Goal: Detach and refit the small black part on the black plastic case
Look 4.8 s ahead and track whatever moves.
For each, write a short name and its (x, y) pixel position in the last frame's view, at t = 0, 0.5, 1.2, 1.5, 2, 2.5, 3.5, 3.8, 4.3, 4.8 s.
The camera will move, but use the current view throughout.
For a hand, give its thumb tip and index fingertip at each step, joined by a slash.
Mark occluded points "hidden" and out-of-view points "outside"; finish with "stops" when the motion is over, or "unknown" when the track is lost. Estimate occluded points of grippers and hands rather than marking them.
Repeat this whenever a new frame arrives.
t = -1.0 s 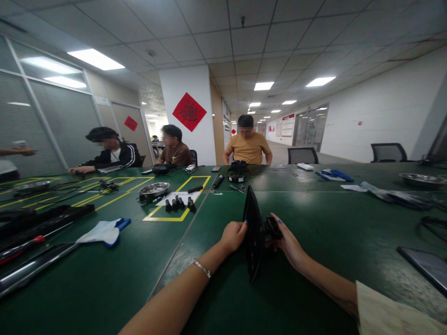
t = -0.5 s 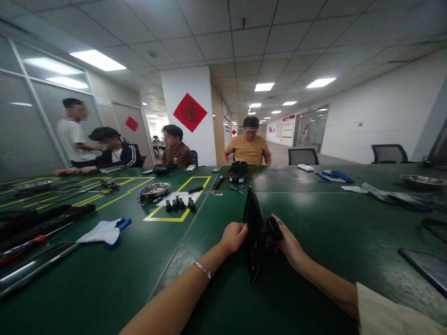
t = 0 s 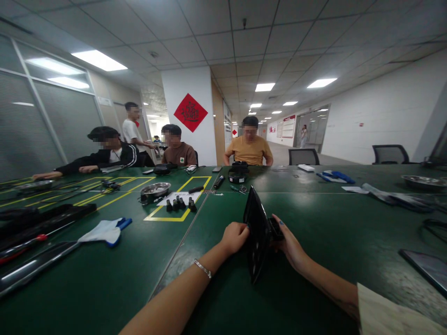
right hand: (278, 221)/(273, 216) (278, 222)/(273, 216) (278, 222)/(271, 216) (278, 222)/(272, 216) (279, 222)/(272, 217) (278, 222)/(273, 216) (274, 230)/(273, 216) stops

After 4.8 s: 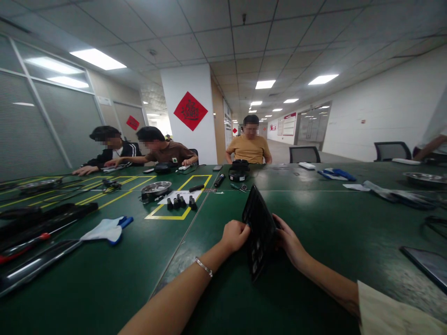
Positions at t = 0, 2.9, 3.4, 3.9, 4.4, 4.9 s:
black plastic case: (260, 231) (250, 237) (251, 237) (250, 248) (248, 258) (248, 258)
small black plastic part: hidden (266, 226) (263, 225) (261, 229) (258, 231) (254, 233)
right hand: (273, 229)/(272, 215) (274, 224)/(270, 210) (271, 219)/(266, 209) (264, 226)/(258, 215) (244, 242)/(242, 220) (248, 252)/(250, 221)

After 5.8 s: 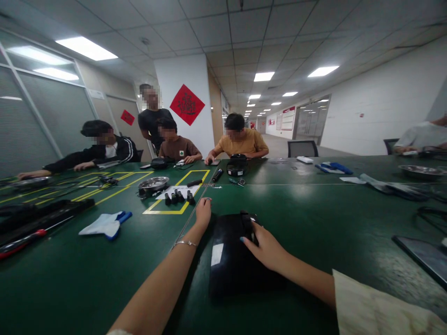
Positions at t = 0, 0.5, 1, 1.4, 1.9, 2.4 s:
black plastic case: (243, 253) (243, 242) (250, 243) (241, 247) stops
small black plastic part: (248, 227) (255, 218) (253, 222) (247, 225) (244, 218) hidden
right hand: (245, 239)/(240, 225) (250, 231)/(246, 219) (250, 237)/(248, 217) (252, 241)/(248, 211) (245, 265)/(228, 230) (242, 244)/(236, 215)

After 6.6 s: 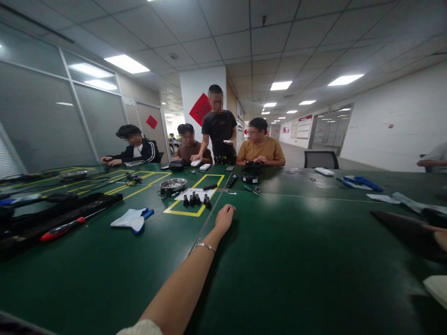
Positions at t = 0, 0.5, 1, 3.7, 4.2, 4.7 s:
small black plastic part: hidden hidden (401, 196) (252, 280) stops

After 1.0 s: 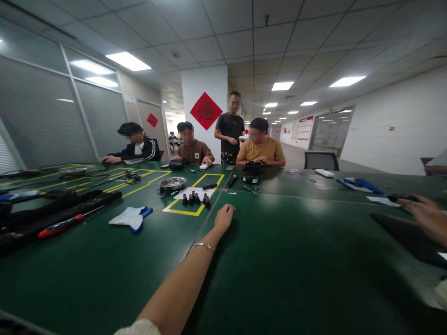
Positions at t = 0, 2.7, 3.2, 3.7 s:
small black plastic part: (403, 199) (251, 281) stops

